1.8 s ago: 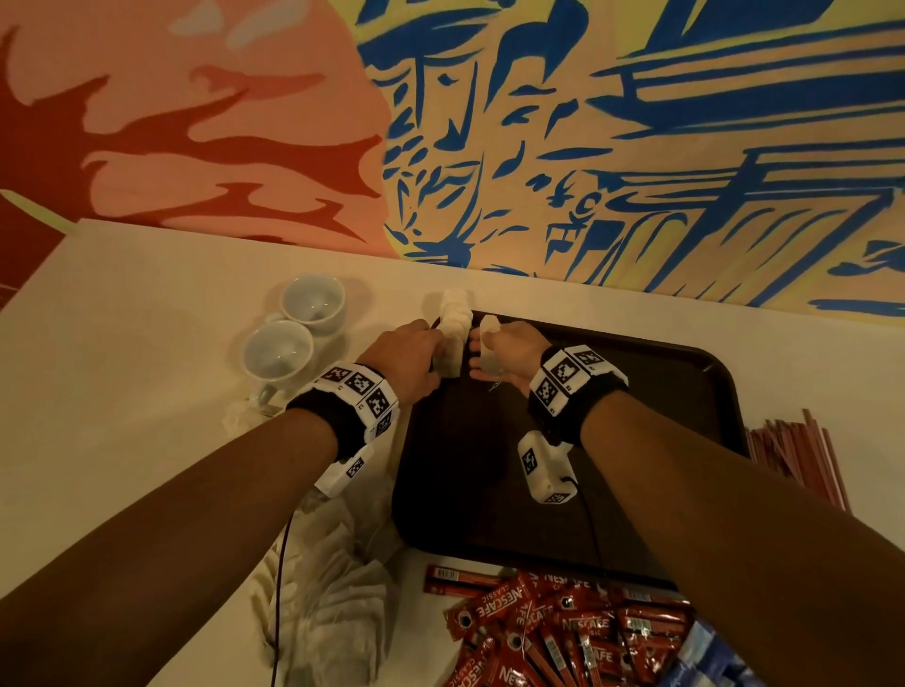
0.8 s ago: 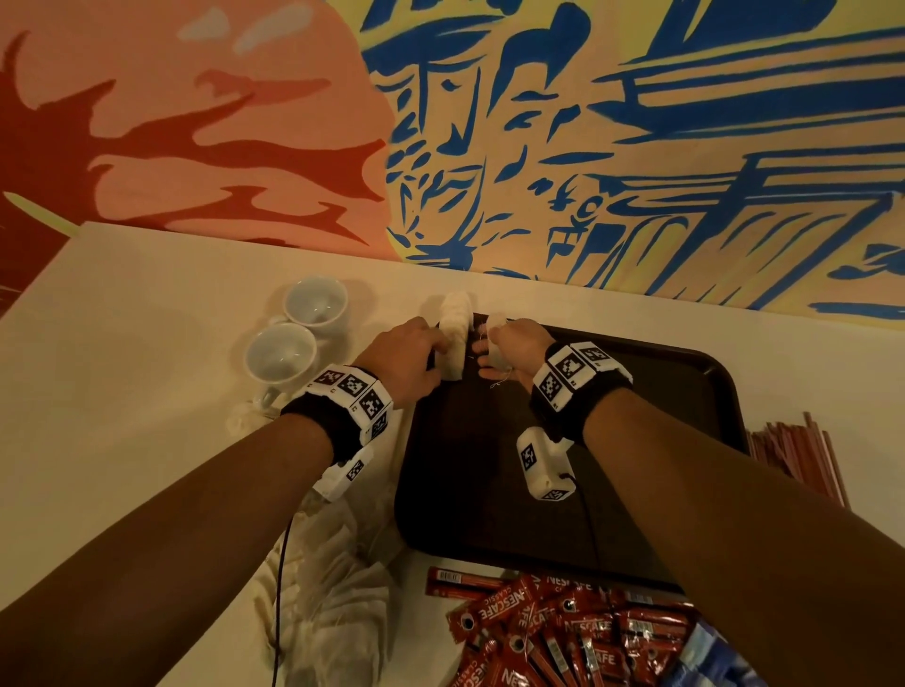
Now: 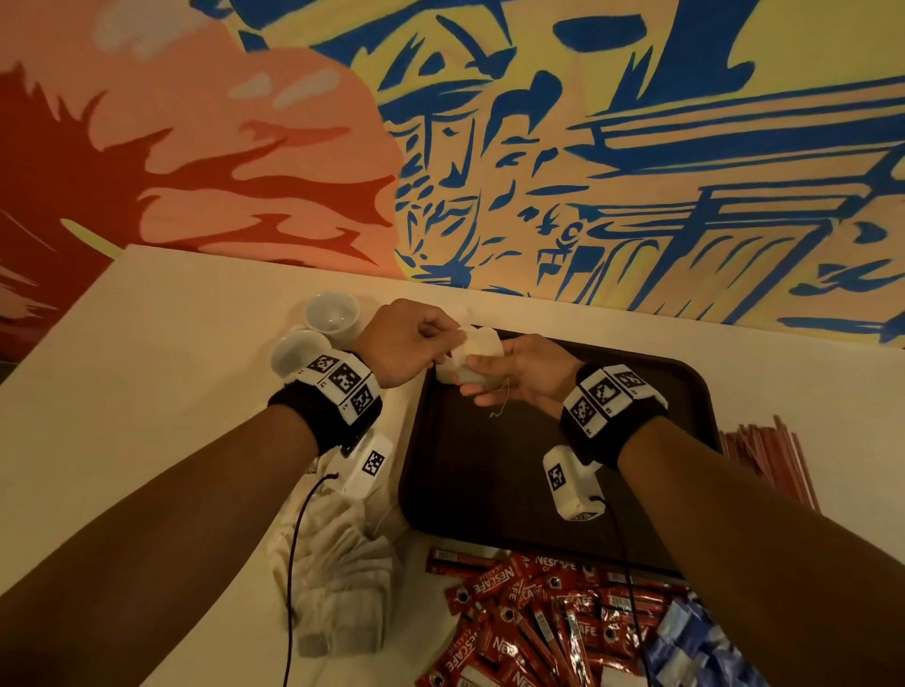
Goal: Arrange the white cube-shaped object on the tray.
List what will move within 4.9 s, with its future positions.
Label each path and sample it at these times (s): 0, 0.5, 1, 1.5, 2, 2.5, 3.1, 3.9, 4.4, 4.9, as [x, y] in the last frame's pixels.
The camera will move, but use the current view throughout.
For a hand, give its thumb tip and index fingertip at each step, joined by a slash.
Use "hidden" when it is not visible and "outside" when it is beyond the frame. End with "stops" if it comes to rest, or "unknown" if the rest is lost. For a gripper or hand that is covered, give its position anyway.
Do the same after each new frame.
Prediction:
white tea bag: [460, 354] [447, 337] [444, 375] [446, 368] hidden hidden hidden hidden hidden hidden
white tea bag: [484, 354] [513, 368] [470, 393] [446, 382] stops
left hand: [465, 333]/[461, 339] [439, 310]/[436, 315] [445, 359]/[440, 361] [420, 350]/[430, 346] [434, 389]/[439, 372] [433, 355]/[433, 356] [432, 359]/[435, 358] [337, 389]/[344, 391] [291, 497]/[286, 492] [331, 448]/[319, 452]
right hand: [467, 361]/[457, 365] [513, 372]/[504, 358] [479, 402]/[477, 391] [452, 389]/[456, 382] [458, 390]/[460, 391] [443, 382]/[458, 385] [458, 381]/[466, 379] [424, 427]/[420, 421] [361, 470]/[375, 452] [350, 457]/[361, 443]

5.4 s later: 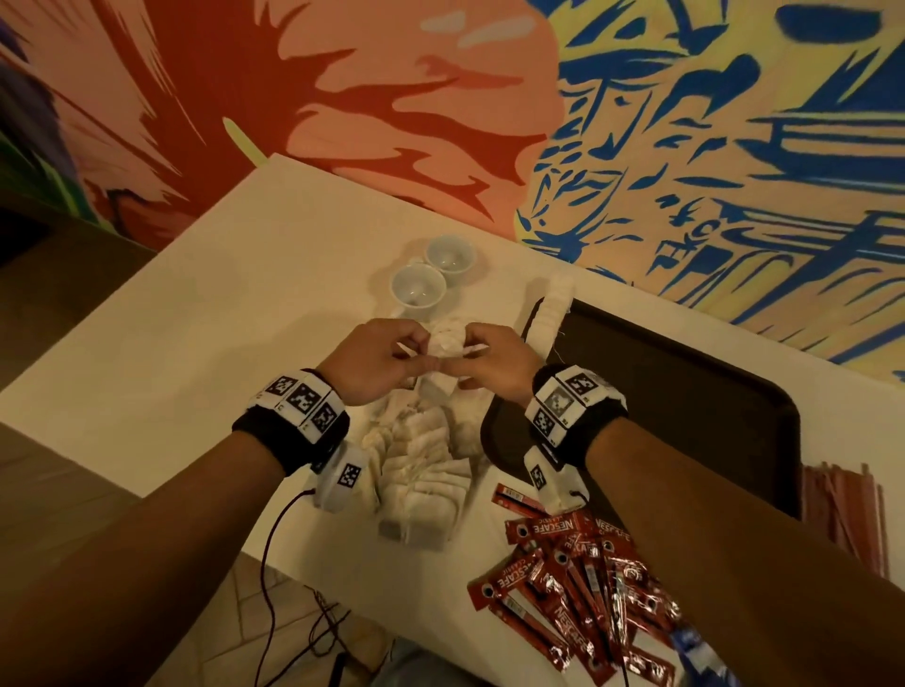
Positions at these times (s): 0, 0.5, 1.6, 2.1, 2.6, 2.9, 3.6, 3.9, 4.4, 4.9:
bunch of white tea bags: [444, 354] [559, 382] [592, 434] [756, 504] [851, 598] [812, 536] [747, 433] [738, 418] [731, 417] [731, 422]
white tea bag: hidden hidden [497, 426] [650, 482] [719, 548] [711, 404] [605, 310] [590, 304] [587, 305] [574, 317]
left hand: [436, 360]/[427, 357] [394, 365]/[394, 359] [491, 407]/[487, 414] [594, 413]/[605, 410] [734, 559]/[734, 538] [721, 408]/[706, 396] [610, 296]/[607, 296] [588, 291]/[588, 293] [590, 293]/[595, 287] [581, 301]/[585, 296]
right hand: [434, 364]/[447, 357] [551, 370]/[532, 358] [535, 432]/[523, 414] [672, 500]/[665, 484] [746, 569]/[741, 562] [757, 506]/[733, 491] [725, 410]/[687, 410] [718, 399]/[680, 399] [710, 399]/[675, 396] [708, 403]/[675, 401]

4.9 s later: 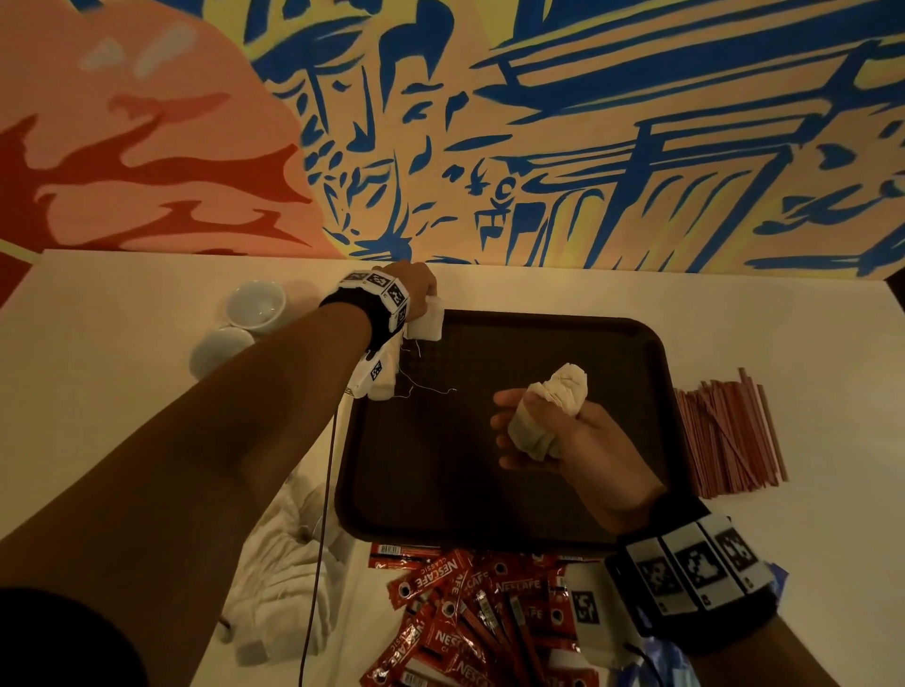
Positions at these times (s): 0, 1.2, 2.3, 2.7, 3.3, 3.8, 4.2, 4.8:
bunch of white tea bags: [549, 411] [730, 460] [735, 465] [663, 528] [586, 679] [496, 656] [527, 531] [535, 498]
white tea bag: hidden hidden hidden hidden [463, 632] [416, 659] [354, 412] [381, 402]
left hand: [423, 301]/[430, 293] [383, 443]/[371, 449] [371, 452]/[363, 435] [513, 573]/[514, 528] [447, 635]/[447, 595] [403, 651]/[417, 613] [332, 398]/[333, 399] [366, 383]/[381, 382]
right hand: [529, 393]/[498, 401] [701, 482]/[713, 513] [713, 478]/[723, 472] [641, 523]/[596, 495] outside/[478, 647] outside [491, 549]/[466, 525] [515, 485]/[489, 487]

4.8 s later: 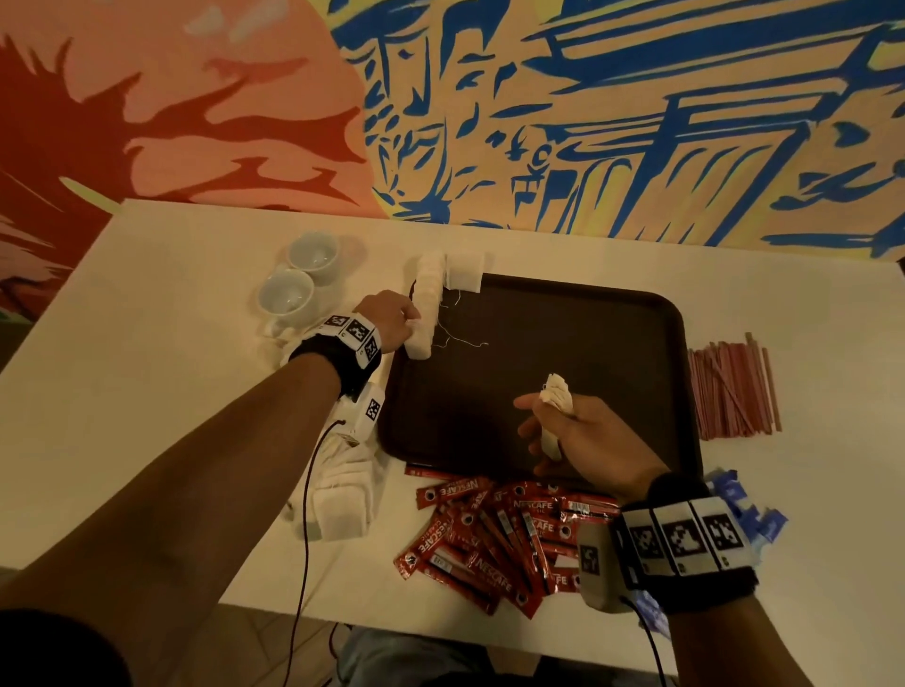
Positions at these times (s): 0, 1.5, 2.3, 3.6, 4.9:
bunch of white tea bags: [554, 411] [525, 401] [588, 456] [574, 482] [549, 441]
white tea bag: hidden hidden [526, 462] [509, 496] [413, 355]
left hand: [409, 322]/[421, 323] [424, 353]/[415, 330] [519, 473]/[514, 434] [503, 473]/[502, 451] [408, 339]/[413, 337]
right hand: [538, 398]/[515, 402] [511, 390]/[483, 393] [546, 450]/[527, 437] [506, 501]/[534, 508] [520, 434]/[507, 432]

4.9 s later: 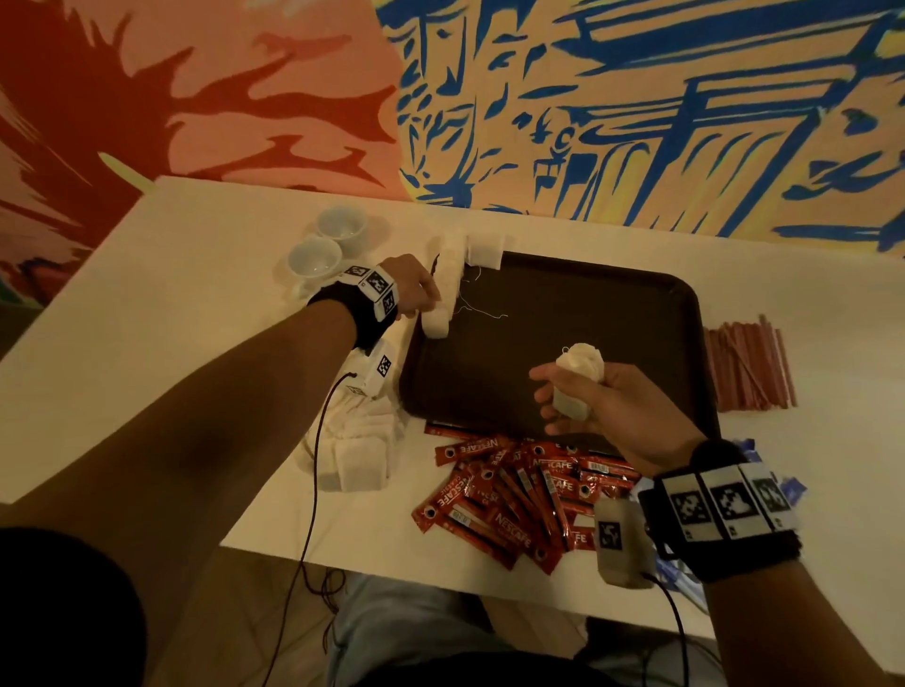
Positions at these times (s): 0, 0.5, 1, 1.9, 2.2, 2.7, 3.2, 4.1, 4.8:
bunch of white tea bags: [577, 380] [574, 378] [572, 377] [568, 393] [600, 392] [623, 418] [651, 435] [633, 439] [604, 420]
white tea bag: hidden hidden hidden hidden [556, 400] [565, 400] [569, 403] [532, 383] [513, 401]
left hand: [432, 304]/[436, 303] [434, 289]/[434, 289] [433, 326]/[423, 309] [465, 332]/[451, 327] [521, 373]/[522, 374] [541, 396]/[545, 390] [553, 413]/[557, 412] [526, 399]/[530, 400] [503, 390]/[506, 374]
right hand: [550, 370]/[535, 375] [548, 368]/[530, 375] [547, 368]/[530, 373] [575, 379]/[527, 382] [578, 382]/[548, 378] [586, 409]/[567, 398] [611, 436]/[591, 422] [621, 406]/[583, 400] [558, 409]/[545, 408]

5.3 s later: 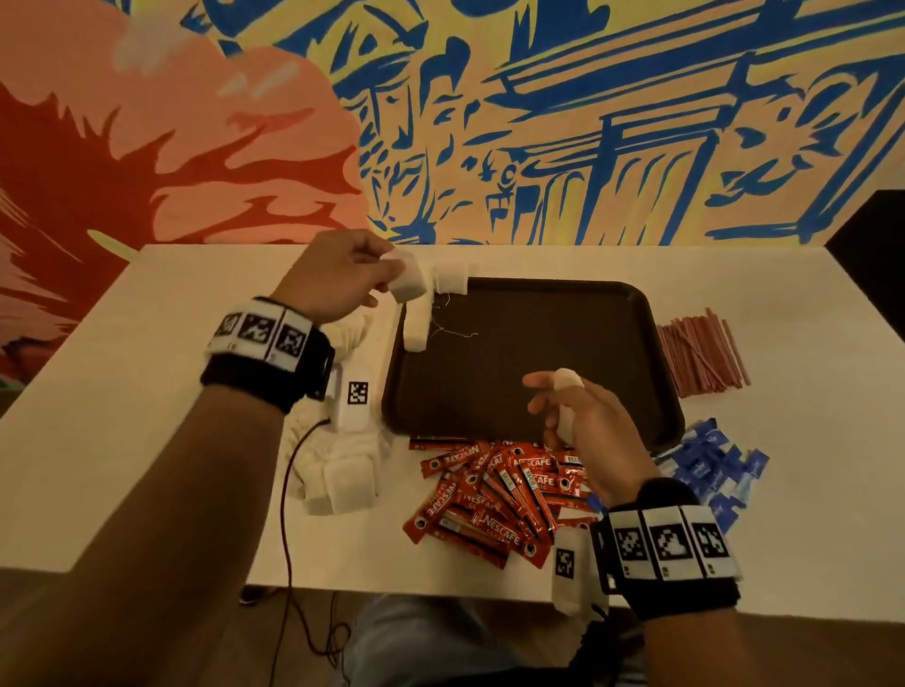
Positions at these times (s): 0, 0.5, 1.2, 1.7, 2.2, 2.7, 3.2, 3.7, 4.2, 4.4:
bunch of white tea bags: [567, 398] [551, 394] [540, 389] [552, 398] [563, 402] [582, 406] [598, 396] [581, 405] [561, 416] [567, 412]
white tea bag: [404, 275] [412, 347] [418, 343] [418, 344] [418, 347] [418, 347] [418, 347] [418, 347] hidden hidden
white tea bag: hidden hidden hidden hidden hidden [545, 398] [474, 364] [515, 375] [512, 403] [514, 395]
left hand: [397, 259]/[395, 253] [411, 339]/[411, 336] [413, 349]/[414, 344] [444, 318]/[442, 315] [504, 396]/[513, 388] [528, 404]/[528, 400] [465, 375]/[462, 370] [500, 392]/[494, 385] [507, 375]/[516, 362] [497, 371]/[509, 360]
right hand: [557, 381]/[524, 381] [540, 379]/[514, 379] [525, 374]/[501, 374] [555, 384]/[510, 386] [556, 390]/[537, 380] [578, 380]/[548, 386] [598, 398]/[614, 356] [531, 392]/[514, 384] [515, 410]/[513, 419] [518, 400]/[513, 403]

